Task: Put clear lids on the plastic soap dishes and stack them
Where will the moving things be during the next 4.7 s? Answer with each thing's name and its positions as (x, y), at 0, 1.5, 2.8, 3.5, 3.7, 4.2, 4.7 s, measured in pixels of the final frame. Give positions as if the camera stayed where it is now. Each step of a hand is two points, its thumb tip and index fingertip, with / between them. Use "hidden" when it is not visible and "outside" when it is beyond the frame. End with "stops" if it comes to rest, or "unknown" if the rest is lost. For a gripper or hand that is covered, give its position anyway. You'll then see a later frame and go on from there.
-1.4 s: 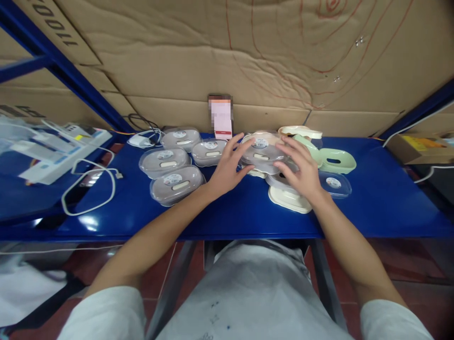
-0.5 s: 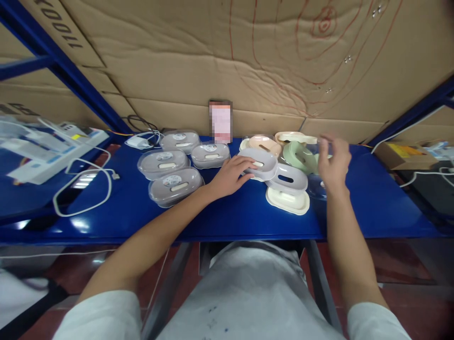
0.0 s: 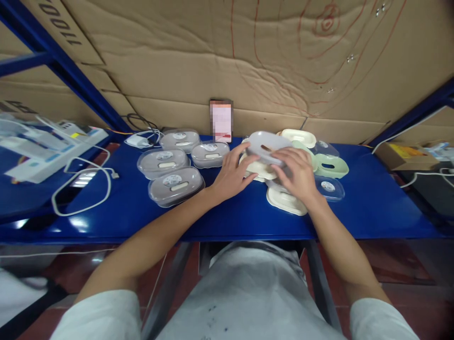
gray slotted soap tray: (270, 146) (303, 138) stops
cream soap dish base: (260, 168) (257, 155) (257, 155) (257, 155) (257, 155) hidden hidden
clear lid with sticker: (210, 152) (221, 161) (223, 154) (219, 158) (216, 158) (207, 160) (207, 160)
gray slotted soap tray: (210, 157) (222, 166) (221, 181) (252, 153) (247, 155) (243, 161) (243, 161)
cream soap dish base: hidden hidden (216, 197) (223, 184) stops
clear lid with sticker: (175, 183) (175, 183) (175, 183) (175, 183) (175, 183) (163, 197) (201, 189)
gray slotted soap tray: (177, 189) (177, 189) (177, 189) (177, 189) (177, 189) (164, 202) (200, 196)
left hand: (257, 173)/(257, 159) (232, 169)/(232, 153) (227, 158)/(225, 149) (223, 165)/(223, 152) (220, 162)/(220, 151) (168, 212)/(164, 190) (207, 210)/(201, 175)
right hand: (274, 164)/(272, 156) (270, 169)/(266, 164) (230, 196)/(221, 187) (257, 170)/(243, 164) (252, 172)/(240, 164) (226, 201)/(216, 191) (227, 211)/(215, 183)

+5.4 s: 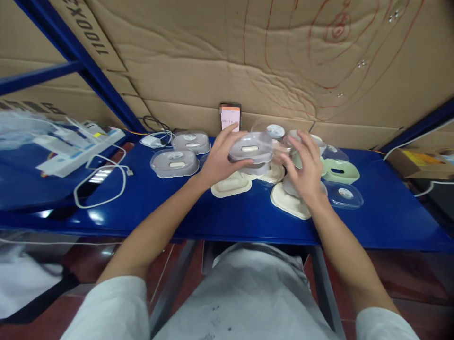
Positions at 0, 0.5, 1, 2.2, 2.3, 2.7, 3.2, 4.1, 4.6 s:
clear lid with sticker: (272, 133) (280, 140) stops
gray slotted soap tray: (251, 149) (250, 147) (251, 147) (294, 176) (297, 175) (295, 180) (272, 210) (375, 180) (372, 181)
cream soap dish base: hidden (248, 163) (250, 168) (350, 180) (344, 177) stops
clear lid with sticker: (175, 161) (175, 161) (175, 161) (175, 161) (175, 161) (175, 161) (175, 161) (171, 188) (201, 210)
gray slotted soap tray: (175, 165) (175, 165) (175, 165) (175, 165) (175, 165) (175, 165) (175, 165) (172, 193) (204, 217)
left hand: (254, 163)/(247, 136) (247, 151)/(245, 154) (247, 152)/(245, 156) (291, 189)/(287, 185) (290, 185)/(288, 183) (279, 194)/(288, 181) (248, 232)/(255, 214) (168, 206)/(164, 193) (190, 227)/(186, 209)
right hand: (283, 156)/(284, 136) (284, 154)/(287, 135) (255, 178)/(249, 165) (351, 195)/(350, 191) (344, 195)/(343, 188) (342, 198)/(350, 180) (274, 237)/(267, 220) (376, 192)/(379, 178) (221, 251)/(211, 234)

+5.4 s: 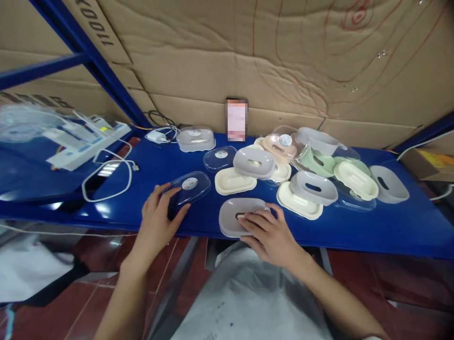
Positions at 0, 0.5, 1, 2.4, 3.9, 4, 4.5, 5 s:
clear lid with sticker: (189, 187) (187, 189) (187, 189) (262, 188) hidden (347, 134) (313, 136) (307, 138)
gray slotted soap tray: (243, 216) (338, 175) hidden (360, 147) stops
cream soap dish base: (238, 235) (244, 219) (255, 221) (370, 163) (364, 165) stops
clear lid with sticker: (196, 137) (196, 137) (196, 137) (196, 137) (198, 142) (198, 142) (193, 139) (252, 214)
gray slotted soap tray: (196, 142) (196, 142) (196, 142) (196, 142) (199, 147) (199, 147) (195, 145) (251, 222)
left hand: (187, 204)/(181, 188) (238, 237)/(245, 226) (246, 237)/(251, 229) (254, 197)/(260, 190) (203, 156)/(193, 136) (203, 156)/(193, 137) (204, 153)/(192, 133) (251, 243)/(252, 203)
right hand: (242, 238)/(237, 222) (334, 195)/(340, 181) unknown

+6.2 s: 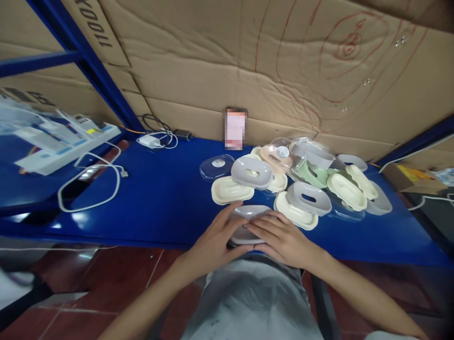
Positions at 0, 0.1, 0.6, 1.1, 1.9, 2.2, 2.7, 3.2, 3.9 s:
gray slotted soap tray: (249, 223) (252, 220) (344, 144) (338, 150) (341, 157) stops
cream soap dish base: (246, 243) (248, 241) (255, 229) (255, 229) (350, 153) (332, 139) (340, 149) (354, 157) (346, 173)
left hand: (249, 246)/(251, 221) (249, 246)/(251, 213) (248, 247)/(257, 227) (247, 248)/(256, 225) (243, 230)/(247, 209) (242, 231)/(248, 212) (241, 223)/(243, 202) (236, 220)/(236, 199) (232, 218)/(232, 206)
right hand: (254, 249)/(245, 228) (261, 243)/(250, 227) (343, 153)/(345, 152) (342, 158)/(343, 148) (351, 172)/(355, 160) (332, 150)/(334, 142) (329, 175)/(334, 158) (332, 171)/(338, 157) (340, 175)/(346, 164)

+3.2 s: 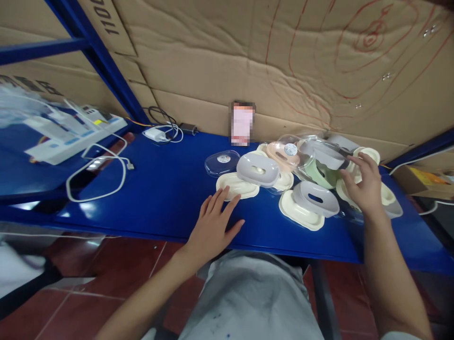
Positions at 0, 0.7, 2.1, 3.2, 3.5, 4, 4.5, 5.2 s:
clear lid with sticker: (222, 162) (222, 162) (222, 162) (246, 204) (252, 209) (249, 212) (247, 212) (246, 209)
gray slotted soap tray: (258, 169) (258, 169) (251, 213) (253, 215) (253, 215) (250, 217) stops
cream soap dish base: (238, 186) (236, 193) (249, 230) (253, 229) hidden hidden hidden hidden
cream soap dish base: (366, 158) (356, 174) (361, 176) stops
left hand: (240, 218)/(240, 196) (236, 216)/(236, 203) (242, 230)/(244, 221) (236, 220)/(236, 207) (249, 230)/(250, 216) (242, 233)/(253, 216) (241, 234)/(249, 214) (237, 229)/(245, 208)
right hand: (341, 171)/(348, 157) (349, 176)/(356, 165) (260, 236)/(249, 224) (264, 233)/(268, 206) (263, 231)/(265, 206) (263, 232)/(258, 212) (263, 231)/(254, 214) (265, 230)/(258, 214)

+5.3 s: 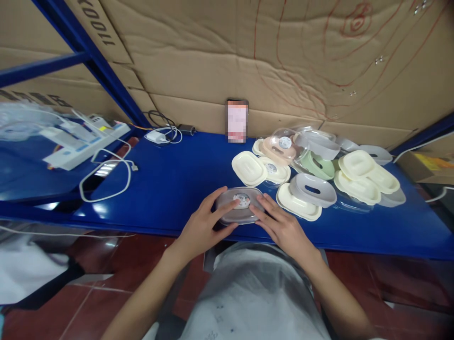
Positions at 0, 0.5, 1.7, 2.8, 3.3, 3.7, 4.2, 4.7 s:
cream soap dish base: (249, 168) (249, 168) (251, 168) (236, 206) hidden hidden hidden (239, 204)
clear lid with sticker: (240, 203) (241, 202) (169, 152) stops
gray slotted soap tray: (240, 208) (241, 207) (170, 157) stops
gray slotted soap tray: (313, 190) (313, 190) (313, 190) (253, 196) (251, 199) (249, 197) (236, 198) (239, 190)
left hand: (233, 221)/(239, 201) (234, 221)/(240, 201) (242, 176)/(243, 176) (237, 218)/(260, 183) (239, 214)/(260, 186) (242, 214)/(256, 184) (229, 212)/(242, 185) (230, 203)/(241, 165)
right hand: (262, 221)/(251, 205) (261, 222)/(257, 201) (292, 208)/(289, 196) (251, 211)/(238, 202) (247, 219)/(237, 207) (249, 212)/(247, 193) (270, 197)/(265, 180) (269, 182)/(270, 167)

